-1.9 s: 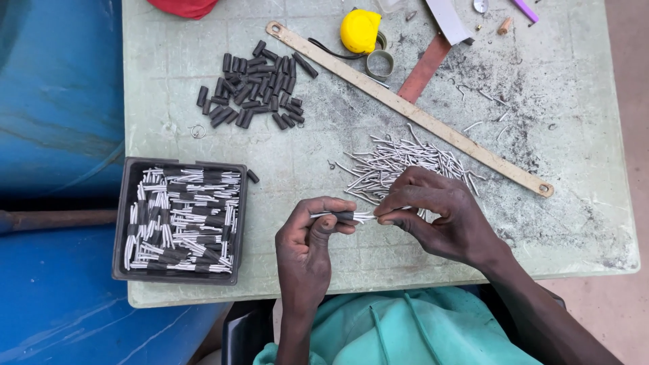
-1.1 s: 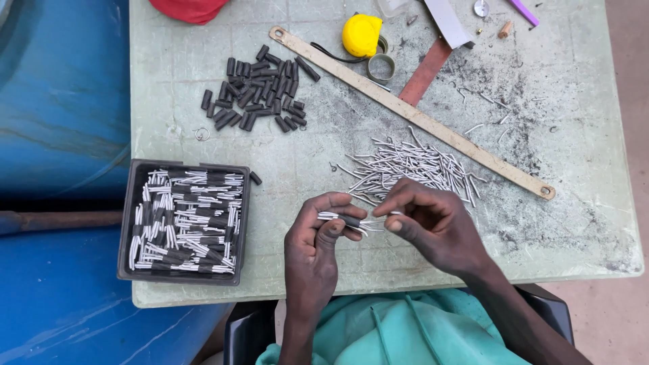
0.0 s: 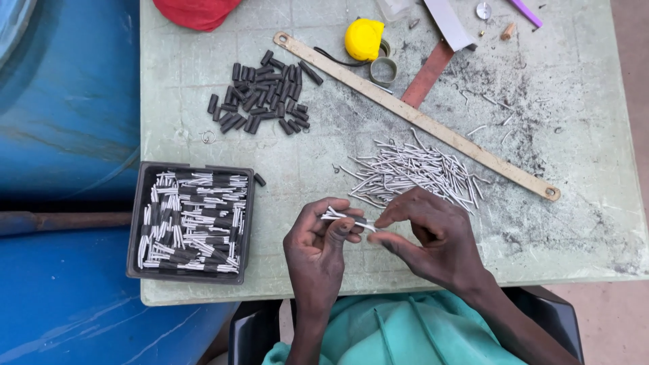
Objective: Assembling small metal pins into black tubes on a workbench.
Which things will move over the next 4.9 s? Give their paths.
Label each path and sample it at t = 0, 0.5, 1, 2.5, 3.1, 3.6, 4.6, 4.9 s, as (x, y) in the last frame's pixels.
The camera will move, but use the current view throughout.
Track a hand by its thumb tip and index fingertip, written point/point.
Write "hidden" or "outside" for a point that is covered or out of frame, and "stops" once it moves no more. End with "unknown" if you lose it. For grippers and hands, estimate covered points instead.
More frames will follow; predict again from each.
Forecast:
black tube filled with metal pins: (351, 220) (343, 218) (244, 261) hidden hidden hidden hidden hidden
short black tube: (311, 73) (311, 73) (311, 73) (311, 73) (325, 102) (341, 133) (374, 217) (365, 212)
thin metal pin: hidden (369, 215) hidden (501, 187) (569, 173) (474, 144) (459, 191) hidden
left hand: (347, 215)/(350, 205) (343, 219)/(343, 211) (244, 257)/(250, 249) (305, 163)/(308, 149) (322, 71)/(306, 56) (345, 135)/(347, 122) (377, 212)/(385, 204) (368, 210)/(375, 203)
right hand: (370, 238)/(379, 225) (391, 231)/(393, 241) (412, 192)/(414, 198) (513, 167)/(527, 176) (590, 147)/(565, 156) (480, 166)/(444, 140) (466, 192)/(455, 184) (426, 185)/(431, 173)

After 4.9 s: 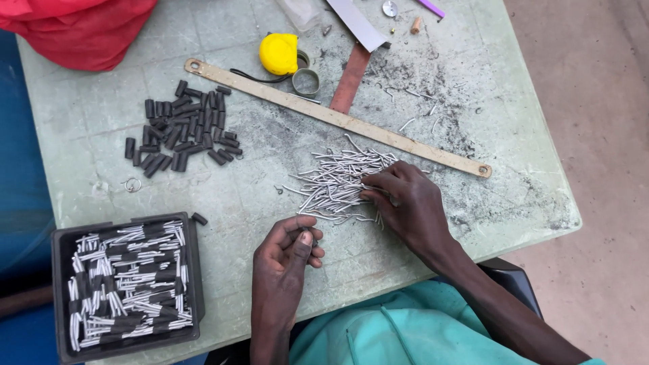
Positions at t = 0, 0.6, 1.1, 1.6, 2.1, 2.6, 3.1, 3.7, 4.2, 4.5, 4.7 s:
short black tube: (308, 232) (311, 218) (315, 219) (317, 220) (320, 225) (329, 226) (327, 228) (334, 231) (323, 229) stops
small bunch of metal pins: hidden (349, 216) (345, 222) (342, 223) (342, 230) (327, 225) (318, 227) (318, 228) (304, 228) stops
left hand: (308, 232)/(316, 222) (305, 217)/(303, 207) (314, 219)/(309, 209) (314, 220)/(312, 208) (317, 222)/(314, 211) (329, 225)/(322, 218) (324, 226)/(320, 218) (333, 229)/(333, 219) (310, 228)/(307, 224) (312, 230)/(307, 225) (315, 229)/(312, 226)
right hand: (363, 192)/(364, 179) (362, 225)/(357, 215) (353, 232)/(351, 224) (360, 234)/(354, 224) (357, 235)/(354, 236) (350, 233)/(344, 226) (349, 236)/(344, 213) (350, 233)/(356, 224) (392, 224)/(394, 216) (390, 227)/(398, 225) (388, 228)/(398, 227)

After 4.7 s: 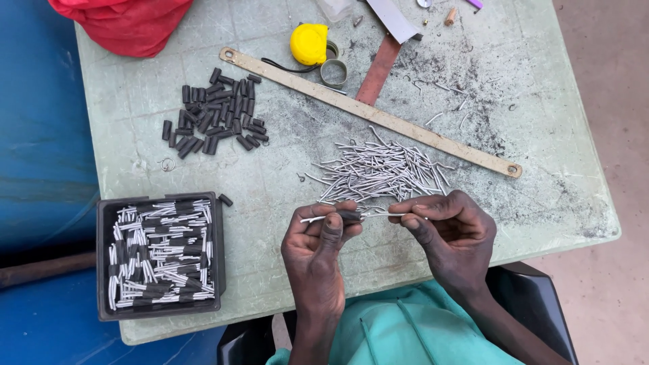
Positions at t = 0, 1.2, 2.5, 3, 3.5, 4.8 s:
short black tube: (348, 215) (374, 231) (342, 219) (342, 221) (352, 224) (358, 227)
small bunch of metal pins: (329, 217) (363, 232) (353, 216) (353, 219) (363, 221) (362, 224)
left hand: (336, 215)/(333, 212) (347, 241)/(365, 226) (327, 221)/(339, 211) (329, 223)/(340, 213) (335, 227)/(348, 218) (346, 235)/(355, 225)
right hand: (410, 218)/(420, 218) (383, 233)/(376, 222) (411, 202)/(421, 203) (437, 176)/(432, 175) (390, 215)/(395, 209) (382, 211)/(384, 217)

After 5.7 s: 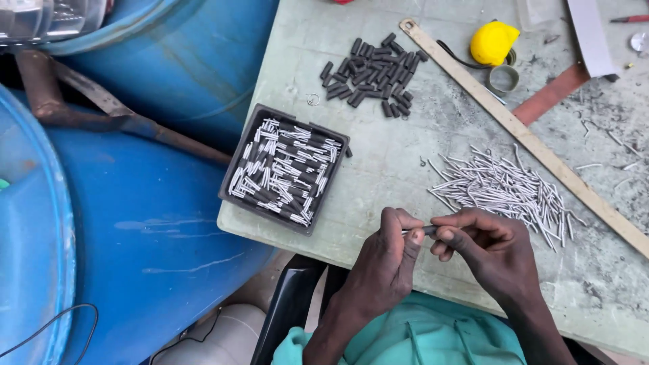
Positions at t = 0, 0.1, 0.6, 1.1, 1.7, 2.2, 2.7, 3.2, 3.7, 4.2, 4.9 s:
short black tube: (428, 230) (422, 226) (307, 164) hidden hidden hidden hidden hidden hidden hidden hidden
short black tube: hidden hidden hidden hidden hidden hidden (421, 156) (430, 198) (459, 209) stops
small bunch of metal pins: (419, 231) (412, 228) (309, 161) hidden hidden hidden hidden hidden hidden hidden hidden
small bunch of metal pins: hidden hidden hidden hidden hidden hidden hidden (504, 216) (494, 226) (502, 229) (489, 231)
left hand: (419, 234)/(414, 229) (408, 232)/(412, 223) (303, 178)/(297, 181) (314, 186)/(315, 163) (406, 111)/(403, 98) (403, 110)/(402, 105) (426, 155)/(421, 146) (433, 198)/(428, 186) (455, 204)/(457, 200) (465, 206)/(465, 204) (461, 209)/(460, 206)
right hand: (440, 232)/(433, 222) (437, 225)/(432, 216) (492, 195)/(487, 184) (600, 190)/(600, 185) (529, 180)/(529, 181) (526, 204)/(526, 194) (560, 214)/(565, 209) (511, 230)/(514, 225) (507, 243)/(510, 232) (517, 242)/(523, 246) (494, 256)/(501, 261)

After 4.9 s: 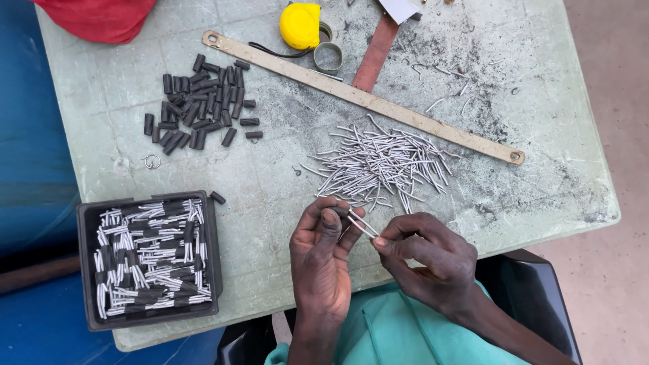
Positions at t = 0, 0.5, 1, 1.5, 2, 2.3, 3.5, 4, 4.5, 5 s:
short black tube: (339, 212) (343, 216) (349, 232) (326, 217) (331, 212) (343, 214) (374, 234) (376, 236) (375, 240) (308, 228)
small bunch of metal pins: (363, 224) (365, 224) (347, 231) (317, 217) (325, 212) (333, 213) (353, 223) (358, 237) (367, 240) (310, 228)
left hand: (333, 213)/(336, 205) (336, 215)/(344, 207) (342, 231)/(345, 219) (319, 220)/(319, 208) (325, 212)/(330, 208) (335, 214)/(339, 207) (370, 228)/(374, 225) (362, 237)/(358, 237) (361, 239)/(363, 232) (299, 227)/(300, 223)
right hand: (378, 244)/(383, 249) (385, 234)/(385, 237) (365, 248)/(378, 242) (430, 182)/(434, 175) (439, 204)/(439, 200) (395, 226)/(391, 216) (379, 242)/(387, 231) (376, 253)/(371, 232) (373, 246)/(378, 241) (406, 184)/(405, 174)

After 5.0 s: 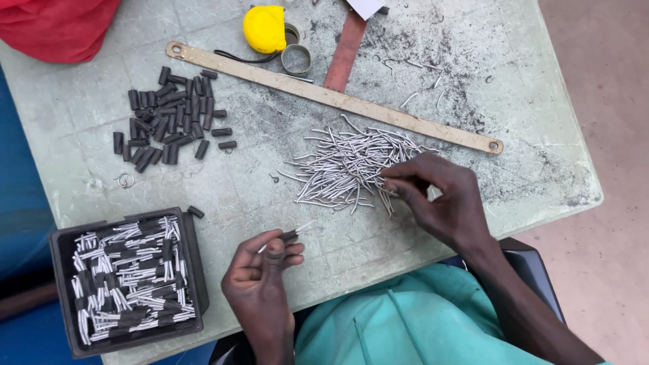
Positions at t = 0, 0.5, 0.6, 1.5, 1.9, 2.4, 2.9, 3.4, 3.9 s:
short black tube: (288, 237) (279, 233) (279, 234) (302, 236) (306, 237) (309, 234) (311, 236) (297, 261) (278, 271)
small bunch of metal pins: (290, 236) (281, 231) (281, 233) (299, 236) (302, 238) (294, 241) (299, 240) (292, 264) (268, 276)
left hand: (278, 237)/(280, 232) (267, 237)/(273, 232) (270, 238)/(276, 233) (283, 238)/(292, 231) (285, 240)/(295, 238) (292, 237)/(306, 229) (306, 234)/(309, 229) (290, 268)/(298, 259) (272, 277)/(281, 268)
right hand: (383, 185)/(381, 175) (339, 183)/(333, 180) (339, 185)/(334, 182) (339, 230)/(334, 219) (341, 237)/(337, 226) (323, 236)/(342, 228) (325, 240)/(333, 234) (310, 263)/(313, 240) (300, 262)/(292, 249)

